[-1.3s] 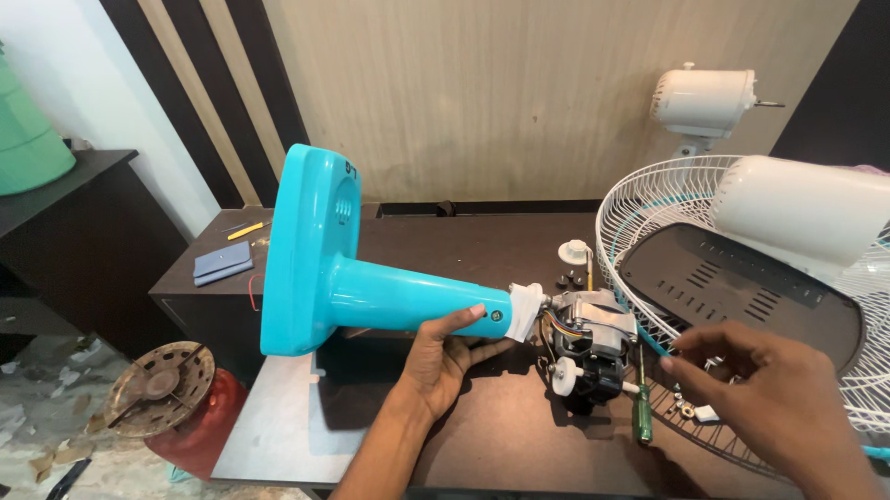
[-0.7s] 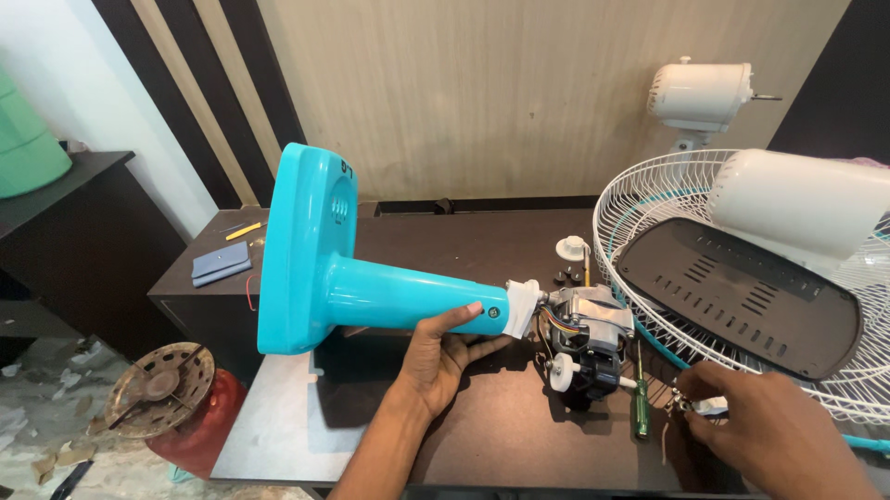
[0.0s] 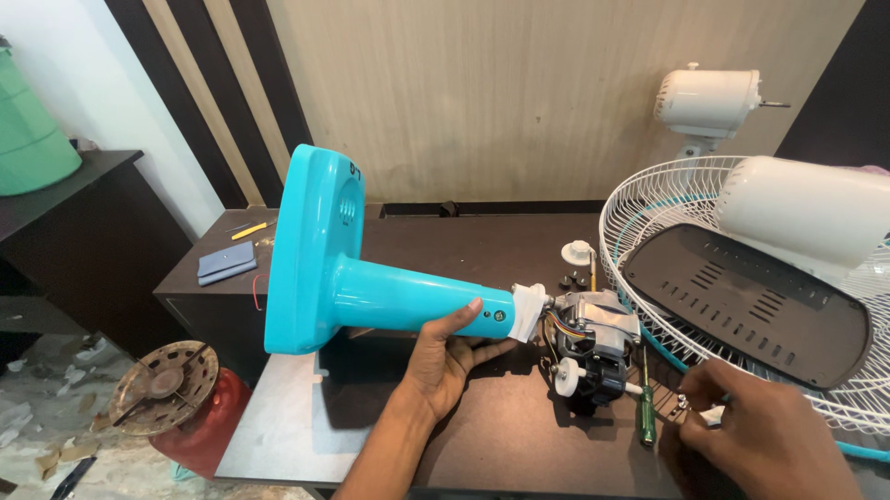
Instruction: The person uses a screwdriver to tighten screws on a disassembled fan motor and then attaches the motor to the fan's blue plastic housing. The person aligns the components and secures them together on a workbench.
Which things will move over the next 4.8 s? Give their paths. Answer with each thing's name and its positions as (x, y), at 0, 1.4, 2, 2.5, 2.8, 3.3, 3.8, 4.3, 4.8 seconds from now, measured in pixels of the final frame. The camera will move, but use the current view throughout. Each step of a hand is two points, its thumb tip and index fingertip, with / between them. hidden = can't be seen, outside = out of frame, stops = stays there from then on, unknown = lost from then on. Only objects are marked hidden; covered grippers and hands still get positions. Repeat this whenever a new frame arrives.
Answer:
metal fan motor with white neck joint: (591, 346) (591, 346) (591, 346) (591, 346) (591, 346) (591, 346) (591, 346) (594, 362) (579, 375)
small metal nut: (687, 408) (516, 264) hidden hidden hidden hidden hidden hidden hidden
left hand: (477, 305)/(484, 309) (500, 325)/(493, 312) (496, 326)/(488, 308) (493, 324)/(486, 307) (496, 328)/(489, 309) (494, 325)/(482, 309) (496, 326)/(484, 314) (491, 331)/(486, 315) (482, 313)/(485, 304)
right hand: (686, 429)/(696, 399) (517, 268)/(509, 253) (508, 288)/(493, 289) (503, 295)/(491, 296) (497, 296)/(487, 296) (516, 227)/(509, 237) (523, 325)/(527, 270) (513, 317)/(528, 286) (502, 318)/(536, 287)

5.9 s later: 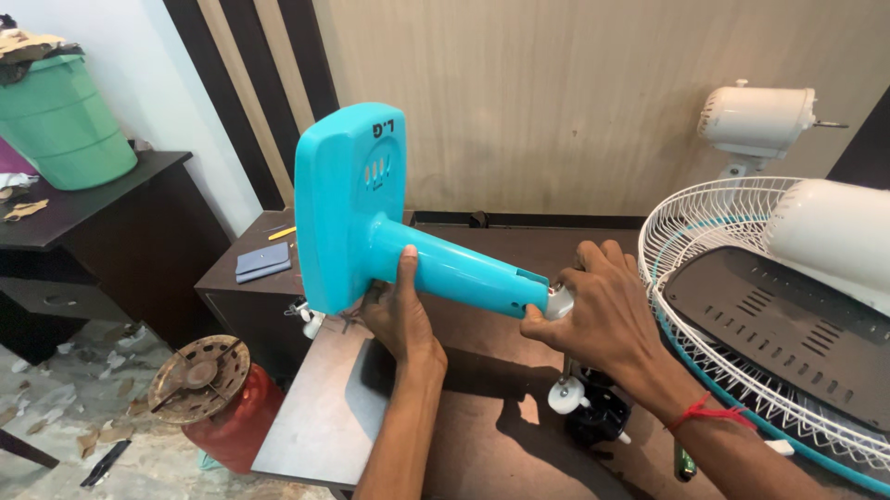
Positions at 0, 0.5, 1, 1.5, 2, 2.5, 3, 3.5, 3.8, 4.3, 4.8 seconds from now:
blue plastic fan stand housing: (385, 237) (410, 181) (412, 199) (420, 195) (445, 182) (446, 183) (487, 186) (482, 167) (486, 169) (491, 167) (503, 166)
metal fan motor with white neck joint: (595, 396) (580, 388) (586, 394) (581, 398) (562, 389) (544, 388) (526, 385) (516, 383) (517, 384) (515, 379) (519, 374)
left hand: (409, 248)/(395, 245) (441, 208)/(413, 202) (457, 226)/(421, 216) (542, 302)/(461, 258) (536, 289)/(479, 242) (513, 279)/(491, 234) (510, 280)/(514, 235) (495, 284)/(499, 231) (495, 287)/(498, 233) (503, 283)/(498, 231) (509, 281)/(494, 232)
right hand: (534, 321)/(562, 291) (551, 308)/(581, 283) (560, 308)/(588, 282) (556, 307)/(590, 283) (537, 298)/(581, 285) (533, 315)/(555, 285) (541, 334)/(541, 304) (550, 340)/(534, 312) (584, 294)/(567, 274) (544, 257)/(524, 296) (557, 246)/(521, 273)

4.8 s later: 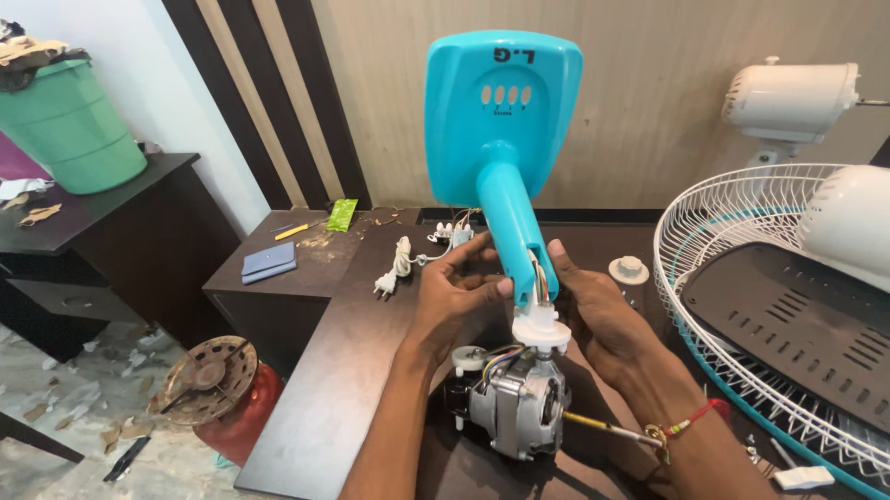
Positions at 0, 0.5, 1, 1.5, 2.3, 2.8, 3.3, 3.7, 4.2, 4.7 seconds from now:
blue plastic fan stand housing: (501, 160) (548, 183) (558, 186) (571, 190) (565, 186) stops
metal fan motor with white neck joint: (515, 403) (526, 394) (538, 415) (505, 409) (497, 401) (483, 403) stops
left hand: (510, 288)/(495, 233) (542, 287)/(540, 280) (596, 373)/(536, 273) (547, 362)/(546, 283) (551, 338)/(533, 277) (535, 342)/(528, 285) stops
right hand: (563, 248)/(525, 278) (578, 249)/(559, 288) (580, 250)/(565, 283) (567, 256)/(549, 292) (589, 282)/(572, 275) (549, 301)/(540, 289) (539, 301)/(535, 291) stops

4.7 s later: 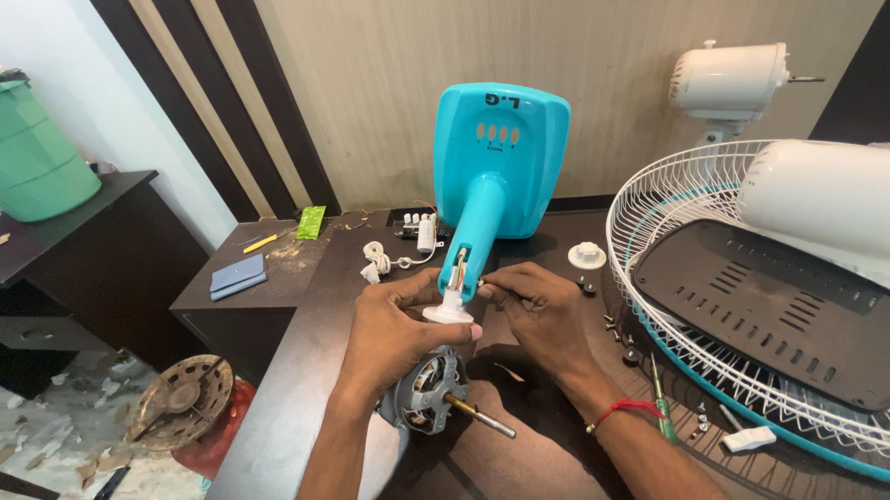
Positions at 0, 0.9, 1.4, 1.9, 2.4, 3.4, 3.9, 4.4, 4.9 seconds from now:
right hand: (484, 290)/(483, 278) (484, 286)/(483, 280) (485, 293)/(484, 281) (483, 286)/(485, 283) (483, 290)/(492, 279) (485, 294)/(499, 303) (484, 299)/(488, 281) (494, 284)/(499, 301) (484, 298)/(488, 284)

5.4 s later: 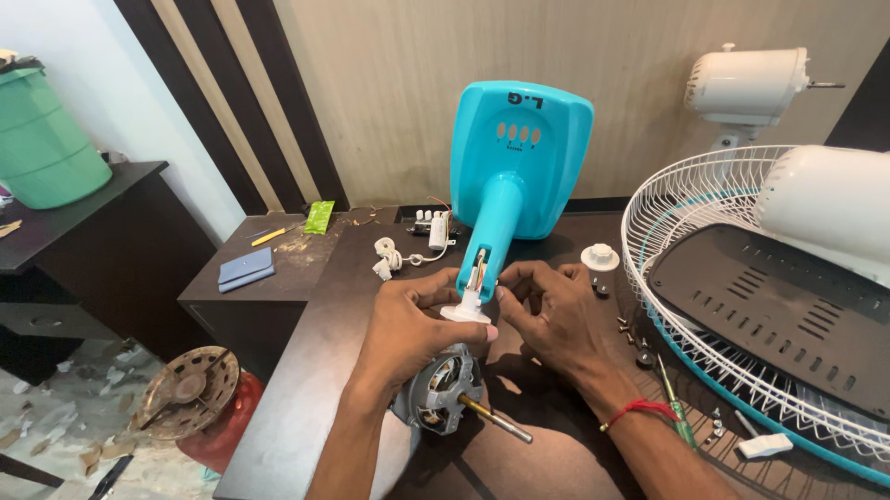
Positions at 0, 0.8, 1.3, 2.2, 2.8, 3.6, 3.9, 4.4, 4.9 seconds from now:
blue plastic fan stand housing: (510, 183) (510, 184) (513, 185) (513, 185) (503, 183) (498, 181) (500, 183) (519, 187) (528, 190)
metal fan motor with white neck joint: (444, 392) (442, 393) (445, 392) (446, 393) (456, 393) (476, 394) (477, 392) (488, 390) (488, 390)
left hand: (489, 337)/(489, 280) (489, 337)/(487, 284) (489, 338)/(489, 281) (492, 338)/(489, 282) (504, 327)/(487, 281) (523, 339)/(488, 336) (519, 336)/(483, 338) (467, 281)/(463, 314) (516, 258)/(492, 253)
right hand: (500, 298)/(504, 287) (503, 291)/(509, 292) (499, 301)/(508, 288) (504, 301)/(509, 294) (514, 275)/(509, 261) (512, 285)/(493, 283) (511, 285)/(490, 289) (530, 271)/(505, 296) (521, 281)/(510, 306)

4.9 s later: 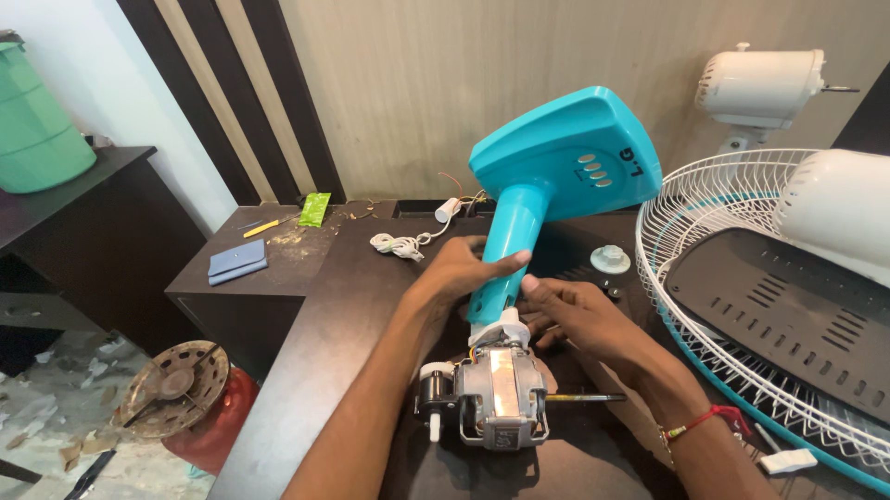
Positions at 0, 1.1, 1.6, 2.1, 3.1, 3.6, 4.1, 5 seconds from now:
blue plastic fan stand housing: (537, 189) (454, 165) (434, 164) (436, 151) (327, 165) (329, 209) (331, 224) (333, 231)
metal fan motor with white neck joint: (491, 397) (497, 408) (496, 407) (498, 400) (526, 381) (556, 383) (566, 385) (565, 394)
left hand: (521, 260)/(493, 252) (471, 228)/(466, 234) (465, 223)/(460, 224) (457, 206)/(460, 215) (394, 212)/(398, 212) (399, 249)/(388, 242) (405, 264)/(395, 255) (400, 261)/(395, 257)
right hand: (528, 284)/(513, 309) (498, 311)/(499, 290) (491, 322)/(496, 319) (469, 319)/(467, 330) (473, 312)/(451, 288) (482, 329)/(457, 302) (485, 334)/(468, 302) (483, 351)/(458, 301)

